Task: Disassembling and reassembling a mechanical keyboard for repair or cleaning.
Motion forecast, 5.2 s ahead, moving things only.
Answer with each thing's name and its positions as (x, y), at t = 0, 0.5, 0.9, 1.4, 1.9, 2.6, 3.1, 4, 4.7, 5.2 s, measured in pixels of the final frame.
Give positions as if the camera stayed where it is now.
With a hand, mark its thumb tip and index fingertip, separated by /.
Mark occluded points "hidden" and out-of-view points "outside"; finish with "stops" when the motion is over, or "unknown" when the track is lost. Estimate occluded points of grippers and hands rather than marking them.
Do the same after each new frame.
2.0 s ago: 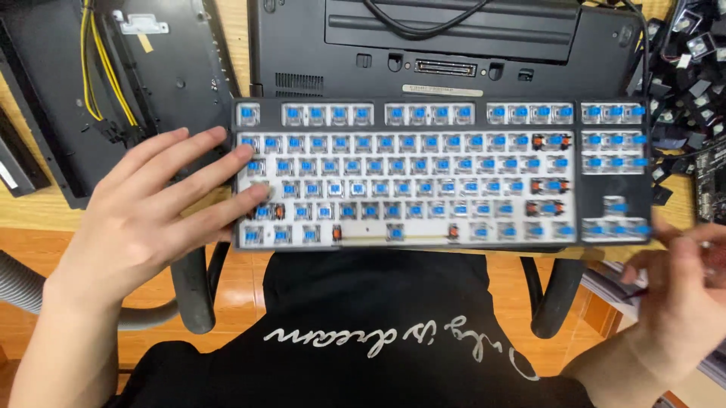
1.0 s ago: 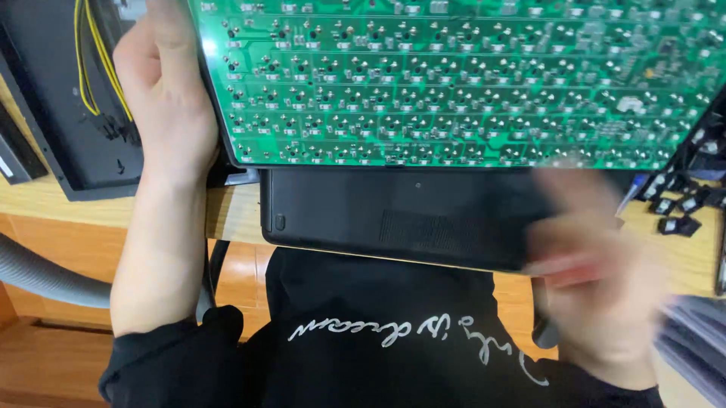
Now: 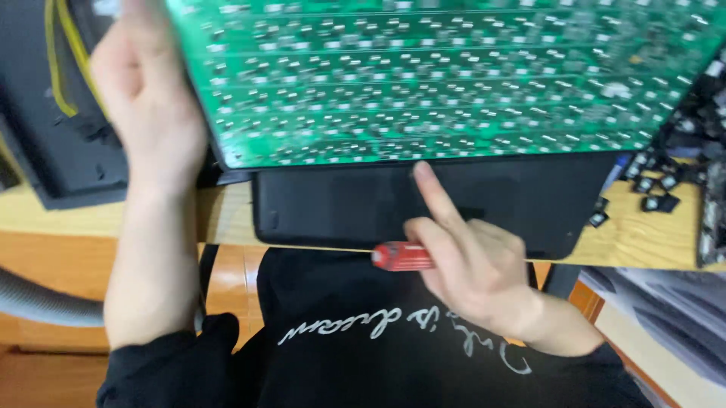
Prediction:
mechanical keyboard with exposed green circuit board: (448, 68) (420, 79) (393, 84) (394, 89) (419, 92) (395, 88) (403, 90) (419, 85) (445, 78) (407, 91)
red screwdriver: (408, 256) (401, 221) (437, 227) (440, 236) (476, 231) (483, 229) (483, 232) (493, 227) (639, 185) (511, 209)
left hand: (161, 37)/(188, 81) (134, 52)/(171, 87) (192, 108)/(205, 115) (202, 95)/(208, 88) (164, 7)/outside (134, 76)/(160, 74) (154, 69)/(184, 32) (159, 61)/(191, 55) (140, 53)/(159, 9) (145, 62)/(195, 26)
right hand: (421, 236)/(421, 224) (431, 218)/(432, 202) (450, 224)/(461, 210) (452, 230)/(465, 216) (484, 235)/(500, 212) (486, 236)/(501, 216) (487, 236)/(501, 217) (491, 233)/(505, 210) (615, 196)/(624, 181) (575, 186)/(591, 163)

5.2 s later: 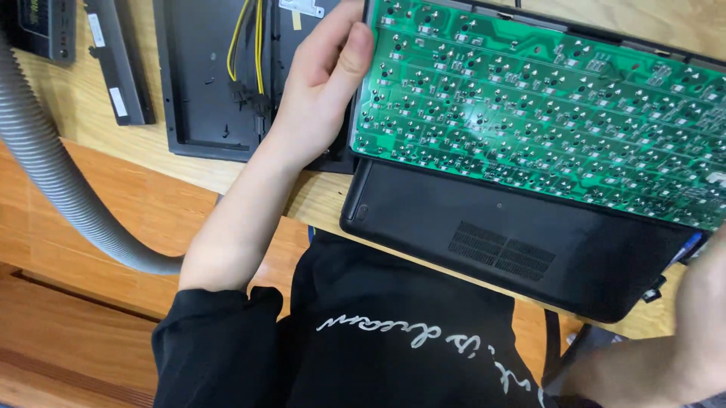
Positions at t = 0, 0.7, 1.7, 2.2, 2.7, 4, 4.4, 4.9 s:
mechanical keyboard with exposed green circuit board: (567, 113) (559, 99) (561, 107) (553, 105) (543, 114) (581, 165) (554, 115) (569, 120)
red screwdriver: (599, 249) (410, 231) (389, 262) (384, 264) (387, 262) (399, 268) (406, 281) (401, 266)
left hand: (362, 37)/(392, 21) (380, 48)/(398, 40) (380, 48)/(374, 81) (376, 42)/(384, 58) (380, 52)/(388, 69) (426, 137)/(432, 98) (402, 47)/(409, 42) (403, 57)/(407, 52)
right hand: (662, 246)/(684, 228) (436, 237)/(434, 207) (420, 255)/(420, 234) (415, 268)/(413, 241) (415, 261)/(414, 238) (442, 274)/(430, 246) (434, 283)/(429, 261) (433, 263)/(429, 245)

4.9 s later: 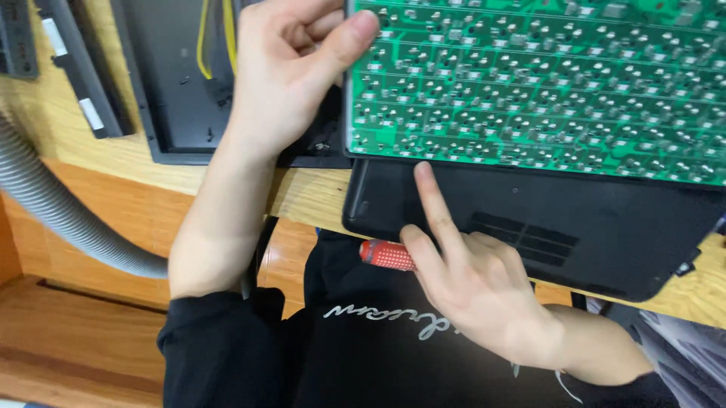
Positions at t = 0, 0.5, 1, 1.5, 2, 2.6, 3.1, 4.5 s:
mechanical keyboard with exposed green circuit board: (561, 82) (537, 78) (550, 79) (554, 72) (542, 79) (536, 79) (539, 84) (506, 85)
red screwdriver: (391, 255) (390, 253) (349, 235) (401, 247) (529, 282) (546, 244) (544, 245) (534, 245)
left hand: (367, 26)/(373, 18) (345, 20)/(322, 44) (361, 21)/(340, 43) (332, 19)/(327, 16) (326, 15)/(323, 14) (316, 13)/outside (316, 7)/outside (307, 5)/outside
right hand: (424, 249)/(418, 230) (420, 250)/(416, 230) (400, 232)/(393, 211) (447, 236)/(446, 231) (537, 288)/(542, 249) (542, 255)/(554, 222) (539, 254)/(552, 224) (532, 253)/(547, 224)

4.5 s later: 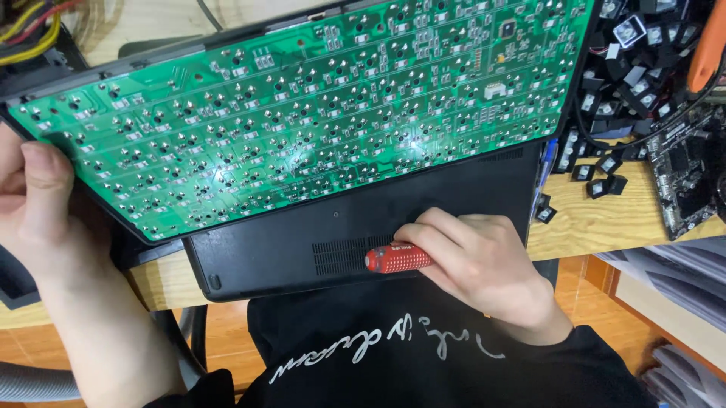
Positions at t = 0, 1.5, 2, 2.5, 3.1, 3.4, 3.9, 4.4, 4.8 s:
mechanical keyboard with exposed green circuit board: (323, 119) (334, 112) (312, 113) (338, 105) (332, 120) (318, 109) (355, 89) (350, 95) (334, 116)
red screwdriver: (403, 258) (422, 265) (655, 168) (622, 160) (622, 171) (627, 150) (594, 164) (569, 174) (553, 181)
left hand: (43, 153)/(74, 122) outside/(23, 89) outside/(10, 138) outside/(29, 139) outside/(34, 90) outside/(26, 88) outside/(19, 103) outside (33, 205)/outside
right hand: (408, 265)/(404, 236) (416, 268)/(426, 242) (599, 146)/(613, 142) (571, 153)/(591, 139) (596, 142)/(587, 137) (584, 130)/(589, 133) (608, 147)/(585, 168) (595, 118)/(580, 153) (585, 112)/(573, 161)

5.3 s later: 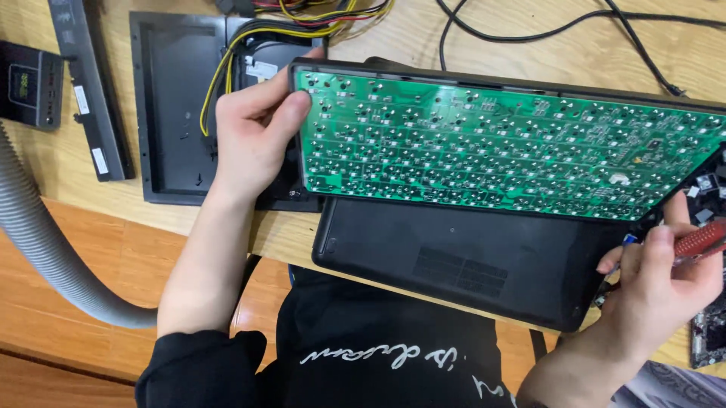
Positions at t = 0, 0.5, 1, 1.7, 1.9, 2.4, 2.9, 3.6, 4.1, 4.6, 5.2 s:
mechanical keyboard with exposed green circuit board: (499, 145) (500, 155) (490, 150) (494, 151) (496, 146) (462, 154) (501, 118) (484, 136) (474, 145) (466, 151) (496, 137)
red screwdriver: (694, 245) (650, 265) (625, 276) (619, 283) (637, 272) (705, 230) (701, 274) (544, 246) (654, 351) (637, 349) (619, 362)
left hand: (306, 96)/(311, 55) (305, 104)/(313, 64) (312, 123)/(319, 86) (316, 117)/(325, 89) (313, 110)/(327, 86) (297, 101)/(303, 70) (313, 64)/(325, 23) (312, 72)/(332, 48) (304, 84)/(321, 65) (307, 79)/(322, 66) (434, 281)/(451, 254)
right hand: (662, 232)/(664, 227) (681, 254)/(673, 245) (663, 247)/(643, 267) (659, 252)/(642, 270) (678, 236)/(659, 218) (664, 228)/(663, 227) (633, 251)/(646, 250) (537, 245)/(548, 234) (722, 406)/(678, 374) (685, 401)/(661, 387) (558, 348)/(571, 327)

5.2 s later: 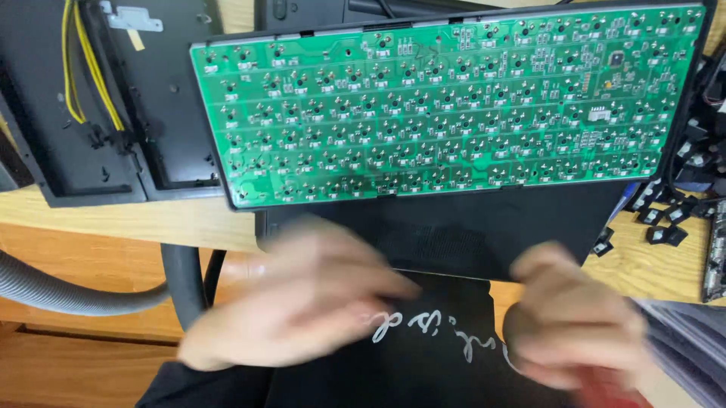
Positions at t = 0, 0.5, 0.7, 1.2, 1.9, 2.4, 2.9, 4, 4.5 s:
mechanical keyboard with exposed green circuit board: (448, 108) (448, 108) (448, 108) (448, 108) (428, 108) (430, 118) (429, 118) (439, 119) (438, 117)
red screwdriver: (596, 388) (503, 358) (540, 357) (574, 300) (513, 294) (509, 301) (497, 308) (500, 295) (486, 294)
left hand: (380, 319)/(395, 286) (440, 336)/(450, 325) (440, 337)/(444, 324) (429, 310)/(436, 288) (424, 281)/(422, 267) (411, 269)/(414, 264) (417, 270)/(414, 266) (419, 274)/(416, 269) (421, 277)/(416, 267)
right hand: (528, 368)/(543, 341) (480, 357)/(472, 326) (499, 347)/(493, 321) (583, 321)/(601, 303) (529, 310)/(525, 292) (513, 309)/(520, 286) (505, 315)/(505, 305) (531, 314)/(526, 272) (507, 317)/(508, 282)

